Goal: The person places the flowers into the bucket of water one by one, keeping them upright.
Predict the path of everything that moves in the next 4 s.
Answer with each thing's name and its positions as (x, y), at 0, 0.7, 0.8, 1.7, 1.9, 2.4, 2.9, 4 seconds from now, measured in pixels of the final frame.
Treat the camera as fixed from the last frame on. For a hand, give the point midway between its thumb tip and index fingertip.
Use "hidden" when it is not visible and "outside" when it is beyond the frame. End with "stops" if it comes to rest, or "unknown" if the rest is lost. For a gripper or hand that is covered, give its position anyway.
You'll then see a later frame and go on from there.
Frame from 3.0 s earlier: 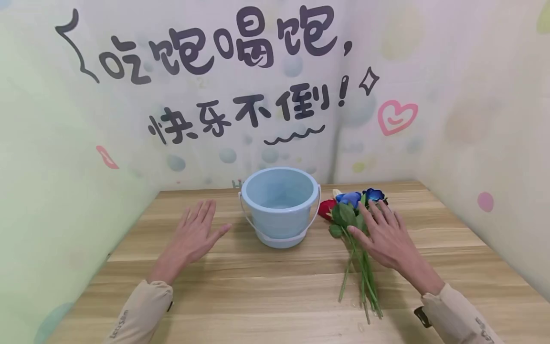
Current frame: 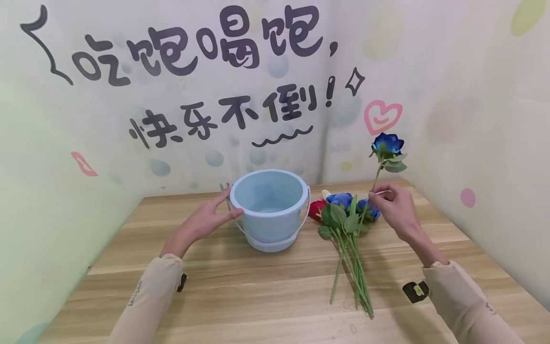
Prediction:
dark blue rose: (376, 182) (357, 172) (353, 170) (337, 152) (335, 150) (327, 156) (313, 163) (297, 164)
right hand: (369, 193) (351, 181) (346, 179) (329, 156) (330, 152) (319, 162) (306, 171) (293, 177)

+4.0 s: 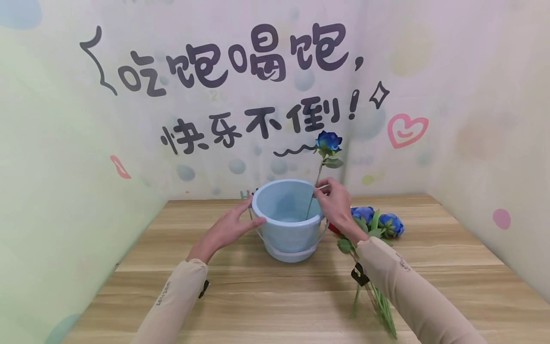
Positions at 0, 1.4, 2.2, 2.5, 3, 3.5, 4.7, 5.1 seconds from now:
dark blue rose: (319, 175) (301, 181) stops
orange-red tulip: hidden hidden (375, 239) (375, 239) (375, 239) (376, 241) (385, 238) (389, 230)
right hand: (314, 188) (368, 213) (383, 258) (380, 261) (377, 261) (378, 261) (385, 246) (388, 239)

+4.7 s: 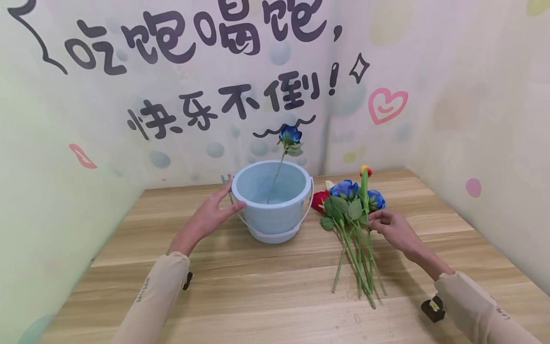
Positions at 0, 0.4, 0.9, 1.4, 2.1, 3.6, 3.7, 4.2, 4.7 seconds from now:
orange-red tulip: (366, 214) (370, 206) (374, 198) (375, 189) (374, 173) (333, 156) (330, 155) (323, 145) (316, 144)
right hand: (366, 221) (369, 215) (373, 207) (374, 197) (372, 185) (329, 167) (327, 164) (318, 152) (313, 146)

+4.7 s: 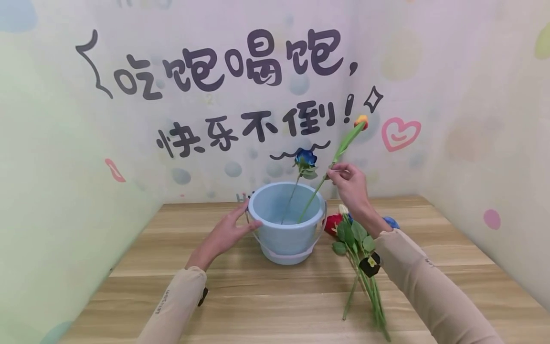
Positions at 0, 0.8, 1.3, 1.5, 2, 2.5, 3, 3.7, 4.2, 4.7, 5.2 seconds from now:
orange-red tulip: (332, 168) (315, 177) (314, 180) (313, 180) (313, 181) (310, 193) stops
right hand: (328, 170) (312, 189) (311, 192) (310, 193) (308, 196) (315, 198) (355, 213) (370, 248) (372, 262) (370, 264) (369, 265)

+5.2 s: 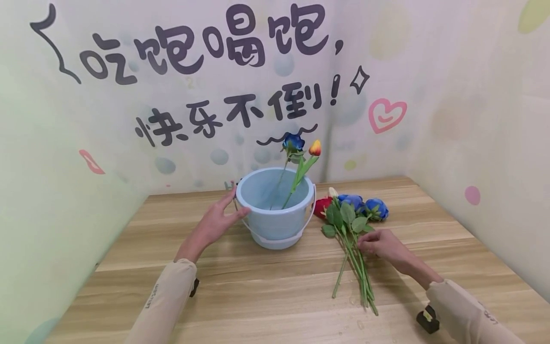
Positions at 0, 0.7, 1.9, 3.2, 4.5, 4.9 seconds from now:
bright blue rose with leaves: (355, 233) (355, 233) (361, 228) (353, 203) (325, 167) (322, 159)
right hand: (357, 245) (357, 247) (361, 240) (351, 214) (323, 179) (318, 168)

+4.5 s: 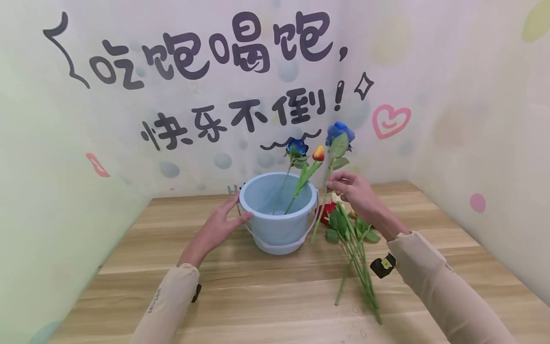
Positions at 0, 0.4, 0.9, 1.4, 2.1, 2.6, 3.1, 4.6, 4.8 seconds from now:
bright blue rose with leaves: (329, 173) (325, 165) (323, 161) (322, 162) (310, 172) (308, 173) (304, 181) stops
right hand: (327, 184) (321, 173) (317, 167) (314, 171) (305, 184) (303, 186) (304, 190) (368, 227) (369, 233)

